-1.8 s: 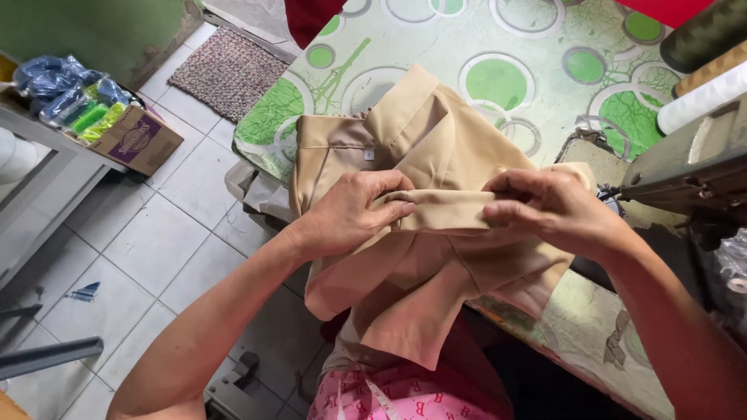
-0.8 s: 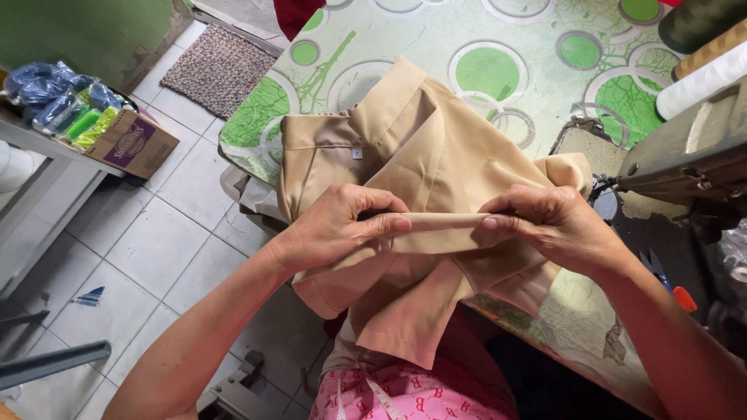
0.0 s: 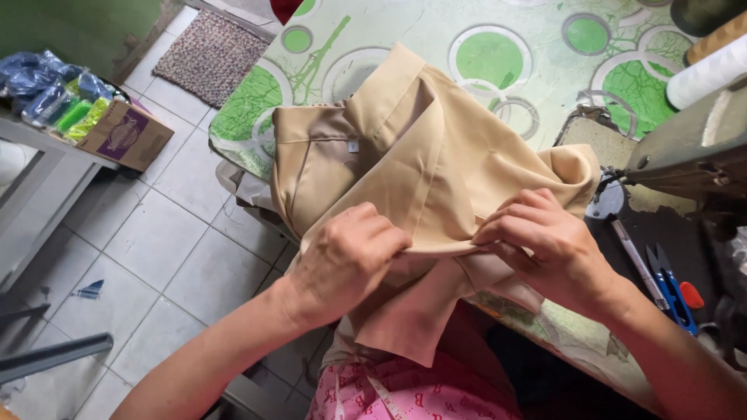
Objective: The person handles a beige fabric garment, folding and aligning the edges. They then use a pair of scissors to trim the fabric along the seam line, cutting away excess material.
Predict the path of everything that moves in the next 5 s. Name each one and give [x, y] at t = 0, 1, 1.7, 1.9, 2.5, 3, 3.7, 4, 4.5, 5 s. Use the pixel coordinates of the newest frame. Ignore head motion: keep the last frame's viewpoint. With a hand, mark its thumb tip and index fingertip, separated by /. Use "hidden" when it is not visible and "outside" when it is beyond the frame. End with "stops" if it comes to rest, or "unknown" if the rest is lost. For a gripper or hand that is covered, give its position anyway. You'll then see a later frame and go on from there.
left hand: [396, 238]/[397, 248] [391, 283]/[403, 262] [395, 283]/[405, 264] [398, 283]/[409, 270] [409, 279]/[405, 266] [398, 307]/[383, 304] [382, 301]/[375, 282] [397, 297]/[392, 283] [392, 299]/[395, 287] [376, 314]/[366, 323]
right hand: [484, 240]/[481, 244] [488, 260]/[492, 247] [497, 285]/[490, 289] [490, 290]/[492, 296] [497, 271]/[517, 285] [498, 268]/[514, 279] [490, 263]/[496, 250] [496, 259]/[503, 229] [492, 288]/[481, 274] [493, 283]/[480, 267]

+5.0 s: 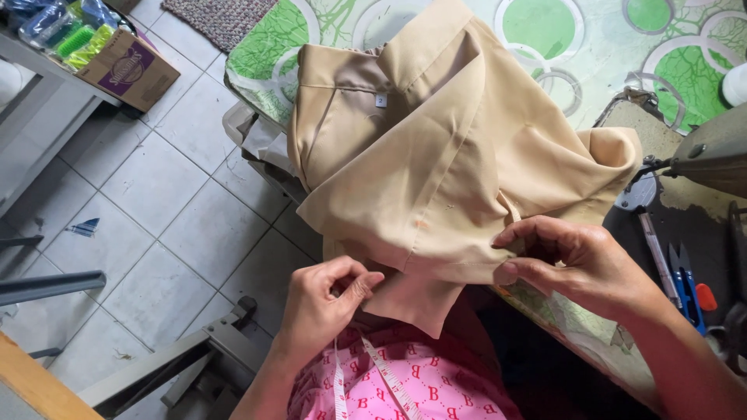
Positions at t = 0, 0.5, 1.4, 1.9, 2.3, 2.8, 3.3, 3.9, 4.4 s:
left hand: [384, 281]/[372, 288] [413, 242]/[420, 231] [422, 249]/[423, 249] [422, 250]/[424, 253] [402, 207]/[408, 209] [405, 198]/[407, 182] [410, 204]/[408, 192] [408, 208]/[407, 191] [423, 221]/[425, 206]
right hand: [507, 264]/[496, 246] [512, 268]/[500, 244] [514, 247]/[518, 235] [518, 226]/[514, 208] [521, 201]/[523, 192] [506, 185]/[501, 180] [509, 192]/[522, 167] [495, 222]/[491, 161] [504, 202]/[506, 203]

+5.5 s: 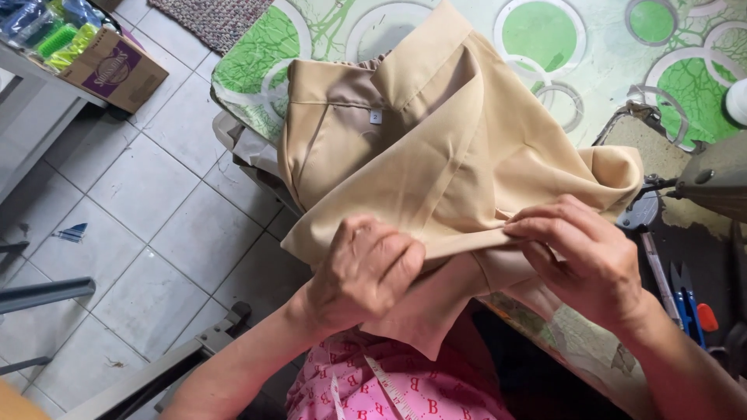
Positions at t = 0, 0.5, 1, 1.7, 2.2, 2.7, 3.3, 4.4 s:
left hand: [423, 245]/[418, 248] [409, 268]/[409, 272] [408, 269]/[414, 267] [418, 225]/[420, 218] [413, 218]/[409, 217] [405, 228]/[410, 222] [409, 260]/[409, 252] [405, 227]/[414, 218]
right hand: [514, 237]/[510, 227] [499, 272]/[505, 254] [508, 261]/[501, 252] [518, 212]/[504, 218] [509, 240]/[493, 222] [501, 243]/[497, 226] [490, 248]/[481, 241] [518, 223]/[497, 212]

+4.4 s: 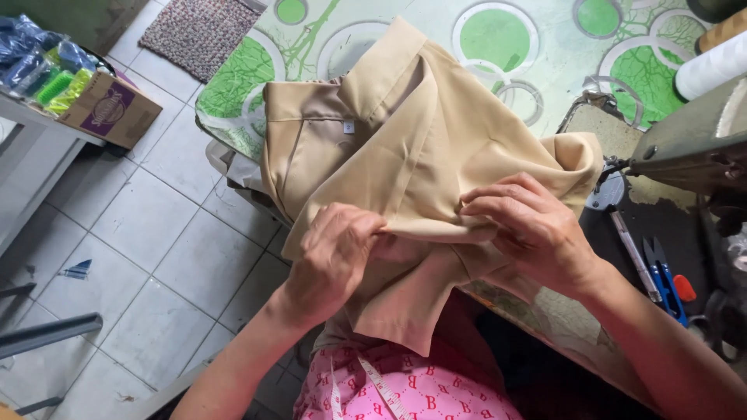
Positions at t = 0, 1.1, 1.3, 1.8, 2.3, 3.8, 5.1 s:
beige fabric shorts: [420, 184] [412, 206] [415, 209] [419, 213] [419, 211] [429, 209] [402, 219]
left hand: [377, 229]/[385, 220] [376, 297]/[391, 279] [370, 283]/[372, 279] [374, 293]/[368, 286] [354, 301]/[358, 280] [361, 287]/[350, 272] [365, 307]/[361, 308]
right hand: [484, 217]/[462, 209] [479, 256]/[469, 253] [477, 263]/[464, 256] [470, 282]/[463, 280] [466, 287]/[458, 280] [489, 218]/[506, 243] [478, 305]/[460, 289]

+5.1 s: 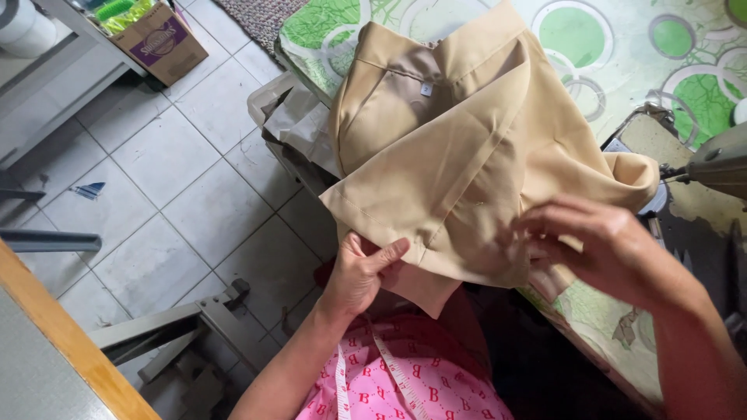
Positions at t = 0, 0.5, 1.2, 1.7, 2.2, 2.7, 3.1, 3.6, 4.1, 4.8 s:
beige fabric shorts: [469, 161] [447, 168] [460, 175] [473, 164] [476, 134] [449, 137] [508, 99] [443, 169] [460, 158] [452, 165]
left hand: [408, 243]/[404, 243] [389, 146]/[344, 157] [388, 136]/[390, 116] [328, 191]/[318, 188] [287, 79]/[294, 79] [296, 46]/[290, 56] outside [298, 57]/[281, 20] [338, 86]/[304, 79] [335, 122]/[344, 129]
right hand: [528, 252]/[512, 235] [465, 116]/[468, 65] [600, 83]/[572, 60] [650, 86]/[615, 50] [670, 93]/[656, 85] [566, 261]/[511, 228] [736, 299]/[660, 276] [512, 299]/[543, 288] [661, 252]/[671, 250] [488, 318]/[478, 303]

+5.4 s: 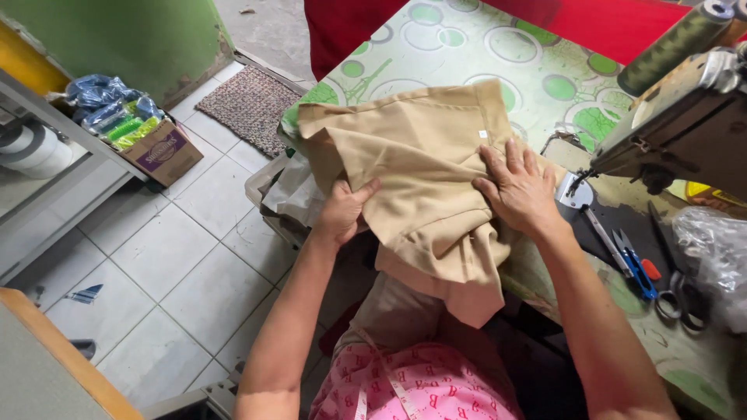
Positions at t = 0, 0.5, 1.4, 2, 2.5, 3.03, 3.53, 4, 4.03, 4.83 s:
beige fabric shorts: [426, 187] [424, 187] [437, 183] [441, 182] [459, 179] [458, 176] [449, 182] [443, 178] stops
large black scissors: [671, 272] [671, 272] [671, 272] [671, 272] [671, 272] [671, 272] [672, 273] [619, 288] [615, 289] [498, 321]
left hand: [383, 177]/[378, 175] [430, 253]/[422, 250] [432, 238]/[421, 222] [426, 239]/[439, 234] [438, 250]/[430, 221] [440, 259]/[427, 229] [444, 271]/[440, 252] [441, 274]/[443, 259] [441, 274]/[444, 260] [429, 237]/[424, 212]
right hand: [475, 178]/[481, 149] [484, 183]/[499, 151] [480, 180]/[486, 165] [485, 183]/[488, 168] [557, 235]/[557, 214] [704, 333]/[703, 312] [674, 305]/[685, 299] unknown

